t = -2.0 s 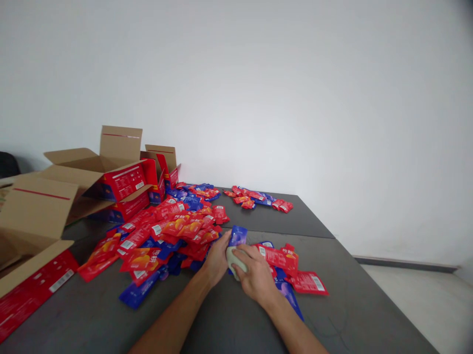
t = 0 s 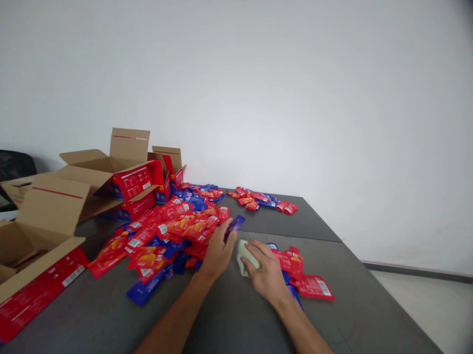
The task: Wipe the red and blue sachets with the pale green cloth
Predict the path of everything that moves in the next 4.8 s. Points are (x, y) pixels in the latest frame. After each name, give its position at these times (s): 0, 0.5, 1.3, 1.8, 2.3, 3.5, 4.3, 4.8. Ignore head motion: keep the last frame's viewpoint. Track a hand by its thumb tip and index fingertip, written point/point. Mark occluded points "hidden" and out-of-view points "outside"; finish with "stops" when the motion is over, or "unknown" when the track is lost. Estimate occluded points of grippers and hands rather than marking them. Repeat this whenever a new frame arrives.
pale green cloth: (247, 257) (264, 246) (274, 247) (267, 247) (239, 267) (250, 257) (253, 250) (245, 258)
blue sachet: (234, 227) (201, 227) stops
red sachet: (285, 261) (266, 255) (241, 247) (245, 252) (237, 246) (234, 245) (242, 255) (233, 230)
left hand: (233, 232)/(234, 220) (217, 231)/(221, 228) (263, 266)/(257, 260) (241, 267)/(249, 248) (236, 235)/(246, 240) (235, 240)/(231, 231) (244, 239)/(250, 237) (234, 239)/(234, 222)
right hand: (247, 259)/(244, 245) (265, 246)/(264, 236) (275, 247)/(274, 237) (268, 247)/(267, 237) (241, 269)/(236, 254) (249, 257)/(249, 245) (253, 252)/(252, 239) (247, 260)/(243, 246)

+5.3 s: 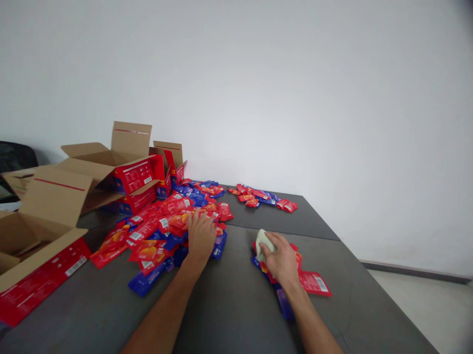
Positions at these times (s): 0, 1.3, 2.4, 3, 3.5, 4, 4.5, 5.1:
pale green cloth: (263, 243) (241, 258) (242, 261) (240, 257) (249, 249) (244, 255) (244, 255) (269, 248)
red sachet: hidden (243, 239) (238, 236) (242, 237) (240, 251) (219, 217) (193, 221) hidden
left hand: (215, 225)/(219, 223) (242, 236)/(246, 230) (238, 235)/(239, 229) (237, 230)/(244, 237) (242, 234)/(247, 238) (227, 226)/(231, 215) (206, 222)/(206, 220) (245, 243)/(249, 233)
right hand: (264, 243)/(264, 233) (243, 259)/(239, 245) (243, 261)/(240, 247) (240, 259)/(237, 245) (250, 250)/(249, 237) (244, 256)/(242, 243) (244, 256)/(242, 243) (271, 247)/(269, 238)

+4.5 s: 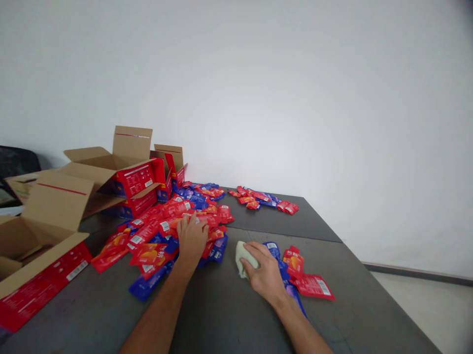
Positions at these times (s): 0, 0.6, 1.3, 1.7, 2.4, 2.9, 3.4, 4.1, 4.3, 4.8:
pale green cloth: (245, 258) (270, 250) (277, 246) (271, 243) (262, 244) (251, 254) (245, 257) (246, 258) (249, 260) (252, 271)
blue sachet: hidden (267, 270) (265, 256) (248, 257) (247, 258) (242, 242) (241, 241) (244, 242) (244, 240) (243, 235)
left hand: (207, 225)/(207, 223) (246, 246)/(250, 236) (261, 267)/(262, 262) (245, 249)/(251, 247) (246, 268)/(256, 240) (241, 249)/(242, 230) (243, 242)/(244, 236) (242, 243)/(247, 243) (245, 245)/(244, 234) (246, 247)/(240, 230)
right hand: (245, 259)/(243, 245) (272, 250)/(270, 240) (278, 245)/(278, 236) (272, 242)/(273, 232) (261, 246)/(261, 235) (252, 254)/(250, 242) (245, 258)/(243, 245) (246, 260)/(242, 246) (251, 258)/(247, 247) (253, 267)/(251, 261)

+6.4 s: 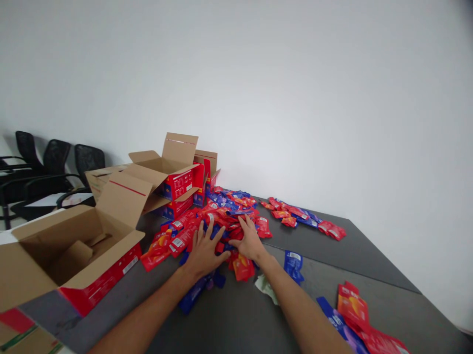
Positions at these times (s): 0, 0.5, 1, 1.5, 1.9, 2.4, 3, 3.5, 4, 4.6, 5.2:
pale green cloth: (266, 286) (266, 286) (266, 286) (290, 281) (296, 286) (304, 292) (299, 291) (312, 288) (338, 284) (324, 283) (309, 286)
blue sachet: (293, 266) (293, 266) (293, 266) (293, 266) (293, 266) (293, 266) (293, 266) (293, 266) (298, 274) (280, 278) (293, 308)
left hand: (227, 252)/(224, 226) (229, 236)/(222, 217) (234, 240)/(228, 224) (287, 281)/(284, 276) (296, 290)/(290, 281) (302, 284)/(293, 265) (293, 296)/(294, 267) (307, 287)/(302, 282) (308, 274)/(306, 267) (293, 279)/(291, 265) (303, 318)/(315, 287)
right hand: (231, 241)/(240, 217) (230, 229)/(239, 214) (261, 247)/(260, 234) (299, 286)/(299, 262) (307, 286)/(305, 269) (324, 276)/(315, 266) (304, 306)/(303, 272) (322, 285)/(319, 267) (333, 279)/(340, 274) (320, 285)/(329, 268) (318, 304)/(306, 274)

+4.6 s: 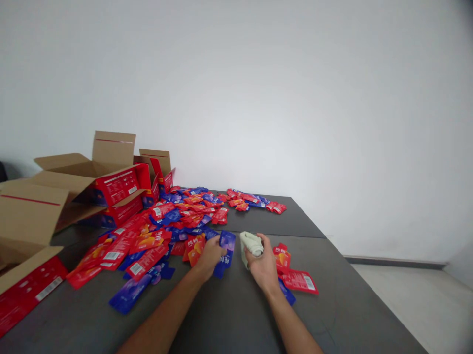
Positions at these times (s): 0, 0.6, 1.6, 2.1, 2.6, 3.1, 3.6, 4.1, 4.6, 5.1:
pale green cloth: (251, 246) (239, 252) (232, 259) (240, 250) (224, 269) (241, 256) (291, 269) (276, 273) (253, 267) (252, 265)
blue sachet: (225, 254) (226, 272) (216, 250) (221, 263) (222, 249) (200, 239) (199, 245) stops
blue sachet: (286, 292) (286, 292) (286, 292) (286, 292) (286, 292) (286, 292) (273, 305) (258, 299) (223, 278) (220, 262)
left hand: (230, 250)/(231, 240) (229, 276)/(239, 250) (217, 245)/(215, 232) (225, 244)/(231, 241) (220, 244)/(226, 246) (205, 246)/(205, 233) (274, 291)/(274, 264) (268, 296)/(267, 266) (235, 284)/(240, 254) (230, 270)/(228, 267)
right hand: (248, 248)/(256, 235) (245, 263)/(236, 243) (233, 265)/(228, 253) (243, 258)/(238, 244) (233, 279)/(216, 262) (245, 260)/(236, 253) (287, 259)/(284, 255) (267, 259)/(264, 257) (250, 255)/(248, 253) (248, 253)/(248, 252)

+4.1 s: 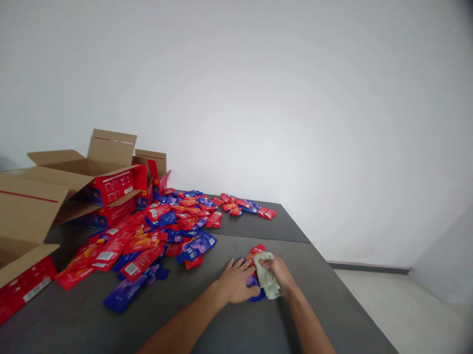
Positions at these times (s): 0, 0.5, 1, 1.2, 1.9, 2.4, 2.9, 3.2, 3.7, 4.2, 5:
pale green cloth: (267, 273) (246, 267) (245, 264) (241, 259) (228, 259) (232, 258) (227, 262) (229, 259) (218, 269) (250, 253) (254, 254)
blue sachet: (255, 288) (228, 274) (223, 261) (218, 249) (223, 252) (218, 247) (221, 251) (221, 256) (219, 246) (198, 242) (196, 245)
red sachet: (256, 255) (256, 255) (256, 255) (256, 255) (256, 255) (256, 255) (256, 255) (256, 255) (256, 255) (256, 255) (250, 241)
left hand: (259, 294)/(259, 266) (229, 284)/(235, 256) (225, 270)/(223, 267) (222, 253)/(222, 249) (222, 242)/(229, 241) (218, 251)/(219, 242) (220, 244)/(224, 244) (220, 246)/(226, 242) (216, 250)/(221, 240) (199, 245)/(204, 237) (241, 247)/(239, 241)
right hand: (259, 260)/(257, 258) (244, 256)/(242, 254) (243, 254)/(243, 253) (239, 253)/(239, 247) (235, 270)/(226, 252) (235, 264)/(231, 251) (229, 269)/(224, 256) (233, 264)/(228, 252) (225, 277)/(214, 263) (250, 253)/(249, 246) (254, 251)/(252, 245)

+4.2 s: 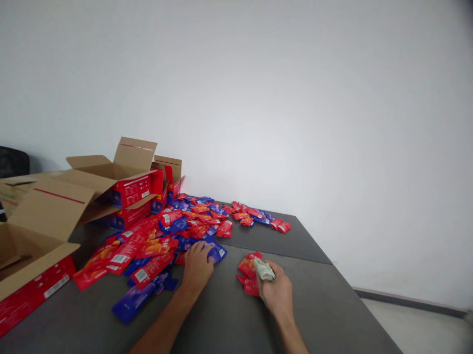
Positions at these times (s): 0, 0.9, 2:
red sachet: (250, 264) (273, 263) (241, 269)
left hand: (208, 257)/(214, 247) (253, 263)/(251, 256) (240, 291)/(252, 260)

